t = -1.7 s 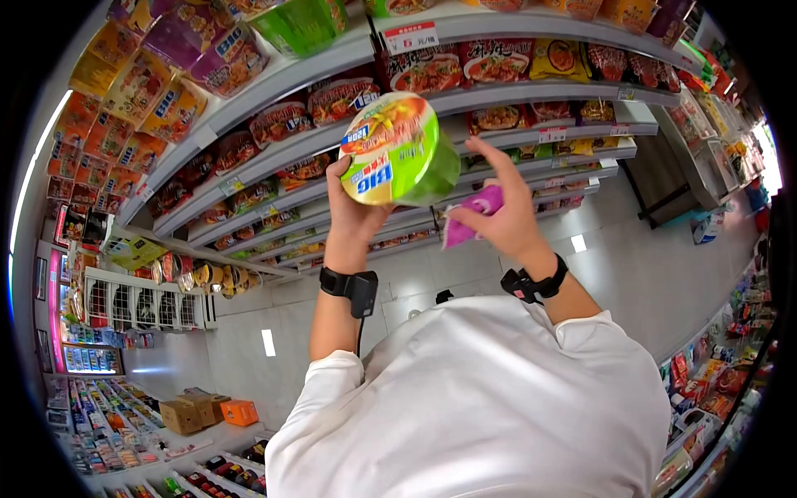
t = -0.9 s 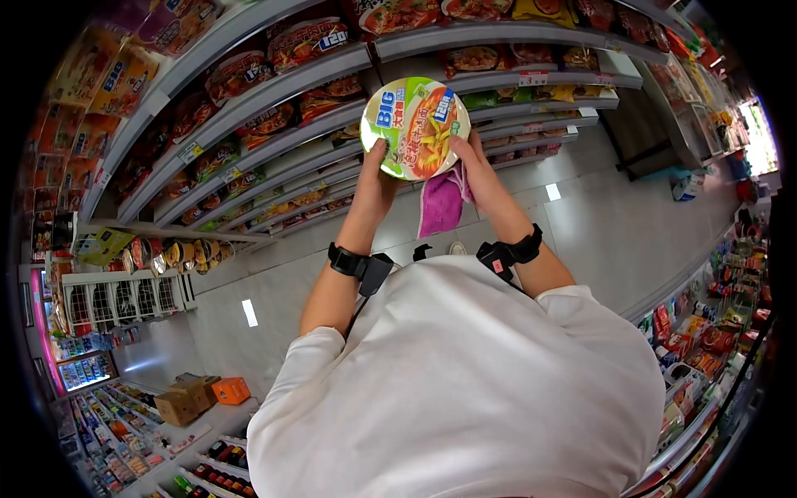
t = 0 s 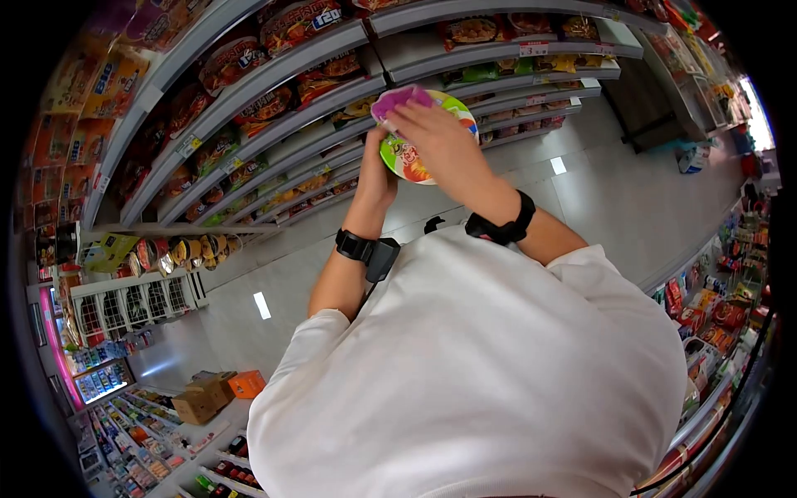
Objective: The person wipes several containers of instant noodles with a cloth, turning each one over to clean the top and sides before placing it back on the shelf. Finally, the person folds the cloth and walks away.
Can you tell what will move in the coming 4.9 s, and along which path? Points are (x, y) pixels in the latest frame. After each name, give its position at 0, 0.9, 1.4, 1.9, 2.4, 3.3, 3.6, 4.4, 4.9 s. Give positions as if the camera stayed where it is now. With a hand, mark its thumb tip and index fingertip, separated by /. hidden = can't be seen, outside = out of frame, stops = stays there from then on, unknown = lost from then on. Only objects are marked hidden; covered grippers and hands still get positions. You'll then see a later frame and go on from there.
green instant noodle cup: (423, 137) (409, 125) (411, 129) (429, 127) (409, 143) (420, 121) (394, 130) (401, 128) (405, 130)
purple cleaning cloth: (401, 105) (417, 135) (398, 163) (478, 111) (425, 90) (472, 98) (430, 93) (448, 83) (449, 82)
left hand: (386, 125)/(404, 120) (364, 122)/(388, 115) (367, 126)/(397, 116) (393, 150)/(405, 130) (387, 122)/(407, 107) (366, 123)/(392, 105) (350, 140)/(384, 112) (336, 147)/(387, 114) (366, 134)/(387, 108)
right hand: (419, 137)/(399, 112) (447, 165)/(417, 144) (424, 181)/(399, 163) (488, 116)/(474, 80) (429, 138)/(414, 94) (480, 117)/(480, 82) (454, 131)/(442, 88) (467, 125)/(455, 84) (469, 121)/(461, 77)

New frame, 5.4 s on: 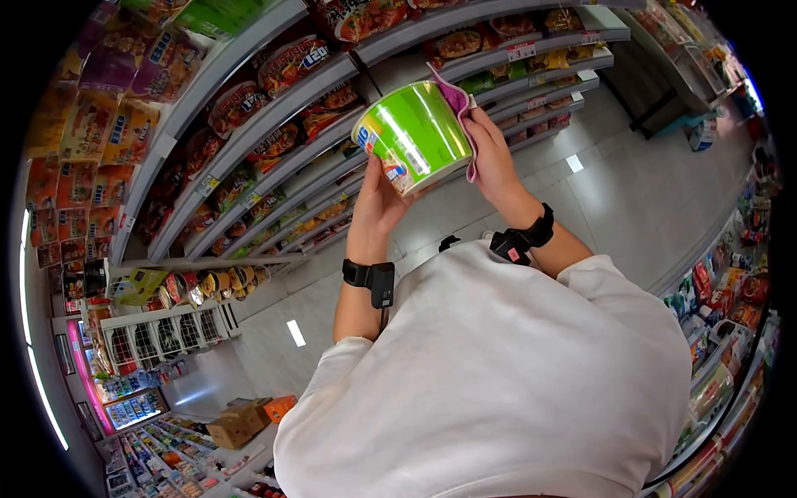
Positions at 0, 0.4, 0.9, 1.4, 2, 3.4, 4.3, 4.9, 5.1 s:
green instant noodle cup: (413, 137) (397, 126) (379, 115) (375, 99) (389, 112) outside stops
purple cleaning cloth: (458, 115) (435, 95) (411, 83) (390, 148) (446, 178) outside outside hidden hidden
left hand: (361, 149)/(397, 133) (352, 143)/(397, 112) (345, 131)/(390, 101) (333, 127)/(373, 101) (391, 149)/(330, 98) outside outside outside unknown
right hand: (467, 120)/(450, 100) (465, 121)/(446, 89) (422, 133)/(398, 106) (413, 192)/(388, 179) (429, 168)/(426, 70) outside outside unknown

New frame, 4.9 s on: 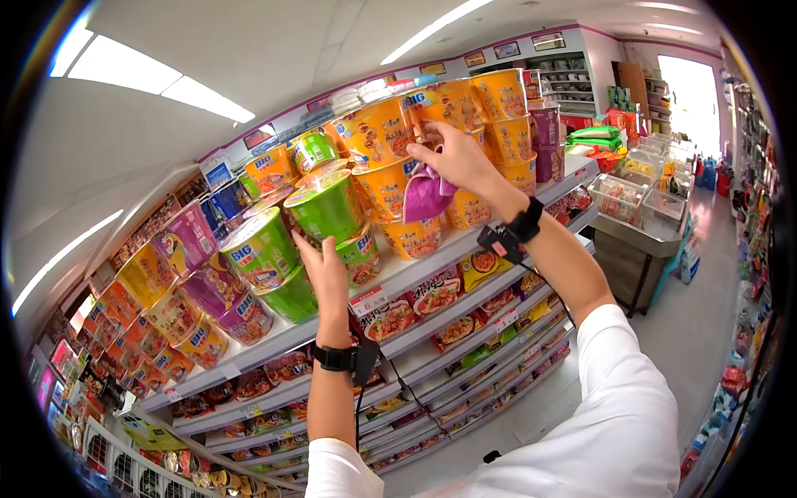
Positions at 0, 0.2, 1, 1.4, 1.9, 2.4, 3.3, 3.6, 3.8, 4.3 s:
purple cleaning cloth: (426, 195) (424, 184) (419, 190) (498, 301) (487, 331) (488, 359) (521, 332) (517, 338) (515, 335) (509, 329)
orange instant noodle cup: (377, 132) (377, 132) (356, 118) (435, 280) (485, 344) (484, 354) (496, 344) (489, 351) (486, 358) (483, 356)
left hand: (327, 235)/(294, 227) (347, 215)/(306, 201) (338, 125)/(334, 126) (422, 295)/(419, 275) (468, 352)/(469, 341) (459, 367)/(465, 358) (468, 355)/(487, 354) (476, 355)/(461, 345) (456, 374)/(460, 350) (459, 362)/(466, 342)
right hand: (410, 151)/(425, 135) (401, 142)/(412, 135) (403, 147)/(404, 116) (485, 304)/(479, 247) (513, 357)/(492, 345) (520, 375)/(497, 359) (522, 333)/(511, 312) (516, 331)/(510, 312) (518, 330)/(509, 314) (512, 341)/(503, 312)

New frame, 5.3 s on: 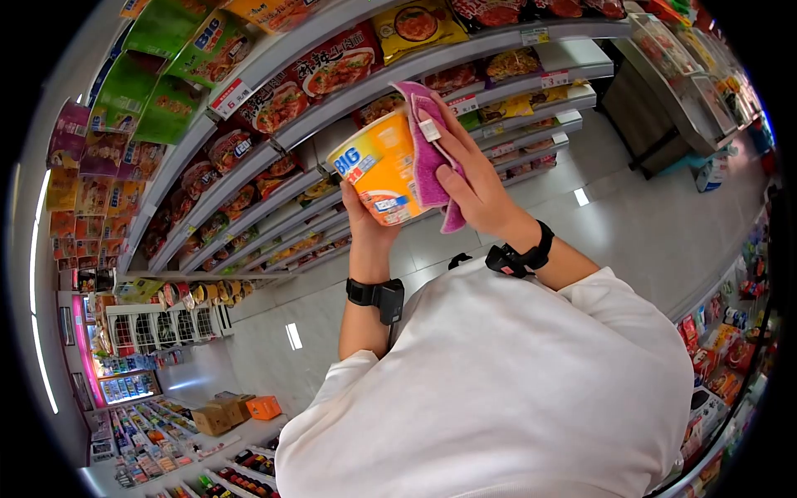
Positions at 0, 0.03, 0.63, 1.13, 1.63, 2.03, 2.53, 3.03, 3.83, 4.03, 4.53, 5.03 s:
purple cleaning cloth: (430, 152) (433, 149) (430, 145) (461, 143) (452, 144) (451, 138) (415, 140) (450, 158) (180, 10) (184, 12) (329, 3) outside
orange instant noodle cup: (381, 168) (382, 168) (387, 165) (407, 145) (397, 164) (410, 152) (372, 130) (347, 121) hidden (111, 12) (120, 8) (120, 8)
left hand: (337, 178)/(374, 148) (335, 180)/(373, 148) (358, 173)/(384, 144) (355, 153)/(384, 134) (341, 172)/(386, 139) (370, 168)/(403, 141) (343, 169)/(384, 141) (313, 150)/(316, 115) unknown
right hand: (436, 168)/(426, 114) (437, 170)/(424, 117) (436, 169)/(428, 109) (460, 142)/(458, 100) (459, 156)/(448, 107) (461, 139)/(449, 104) (420, 201)/(397, 185) (408, 144)/(384, 72) (113, 22)/outside (126, 12)/outside outside outside

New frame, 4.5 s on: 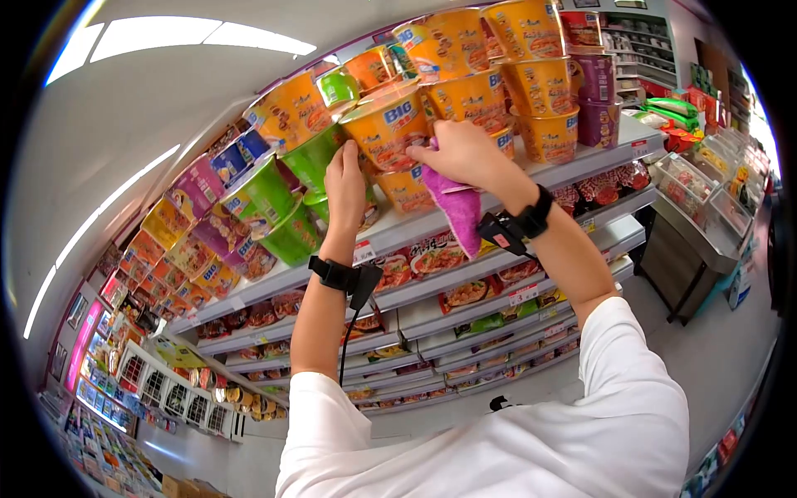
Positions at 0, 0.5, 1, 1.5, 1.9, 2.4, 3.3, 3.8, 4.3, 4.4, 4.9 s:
purple cleaning cloth: (457, 205) (444, 195) (516, 293) (493, 302) (498, 346) (476, 357) (489, 308) (500, 303) (512, 303) (497, 313) (510, 304)
orange instant noodle cup: (387, 128) (379, 126) (420, 254) (477, 329) (481, 326) (480, 327) (495, 346) (490, 341) (490, 345) (491, 347) (466, 322)
left hand: (351, 143)/(358, 144) (329, 130)/(355, 115) (364, 263)/(387, 239) (446, 316)/(463, 310) (447, 325)/(463, 321) (440, 330)/(461, 322) (466, 336)/(478, 328) (457, 335)/(470, 329) (459, 345)/(471, 335) (463, 340)/(478, 334) (427, 328)/(450, 319)
right hand: (413, 151)/(443, 145) (399, 152)/(420, 111) (495, 270)/(489, 238) (497, 319)/(482, 293) (493, 369)/(472, 341) (487, 372)/(468, 341) (494, 327)/(492, 303) (505, 322)/(498, 299) (519, 322)/(512, 297) (504, 337)/(496, 312) (516, 322)/(509, 294)

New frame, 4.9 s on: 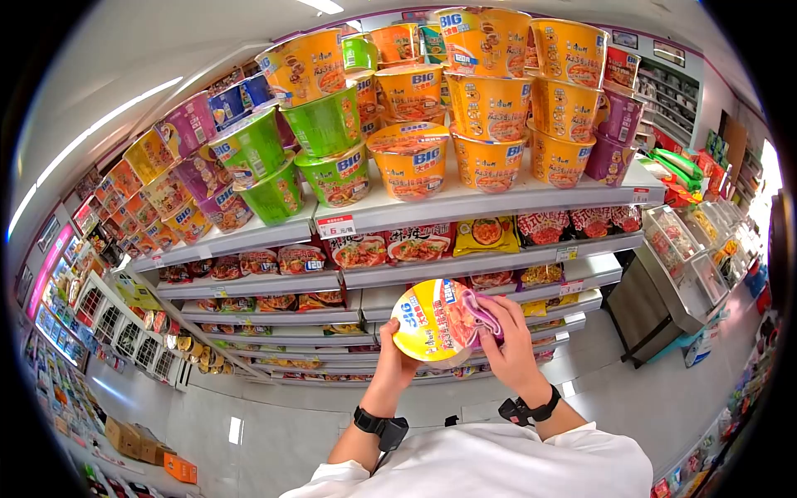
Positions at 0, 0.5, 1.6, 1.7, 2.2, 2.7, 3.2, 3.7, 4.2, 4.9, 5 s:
purple cleaning cloth: (483, 314) (478, 226) (433, 127) (411, 110) (338, 87) (425, 82) (518, 81) (513, 82) (601, 230) (597, 300) (580, 299)
orange instant noodle cup: (305, 67) (305, 67) (305, 67) (305, 67) (301, 49) (388, 44) (387, 42) (387, 42) (387, 42) hidden hidden
orange instant noodle cup: (435, 321) (411, 187) (393, 102) (393, 102) (393, 102) (393, 102) (393, 102) (393, 102) (393, 102) (393, 102) hidden
orange instant noodle cup: (483, 41) (483, 41) (483, 41) (483, 41) (483, 41) (483, 41) (483, 41) (491, 30) (557, 155) (516, 330) (528, 323)
left hand: (393, 317)/(417, 312) (329, 178)/(392, 175) (366, 115)/(353, 112) (308, 91)/(300, 80) (266, 48)/(293, 52) (374, 41)/(364, 47) (436, 51)/(424, 30) outside/(476, 15) (519, 160)/(523, 150) (482, 341)/(488, 326) (501, 337)/(507, 323)
right hand: (485, 332)/(484, 303) (443, 238)/(481, 158) (419, 114)/(441, 113) (384, 92)/(405, 84) (304, 65)/(339, 62) (398, 52)/(430, 62) (502, 52)/(525, 52) (498, 56)/(496, 53) (581, 225)/(607, 146) (608, 284)/(600, 278) (585, 305)/(583, 285)

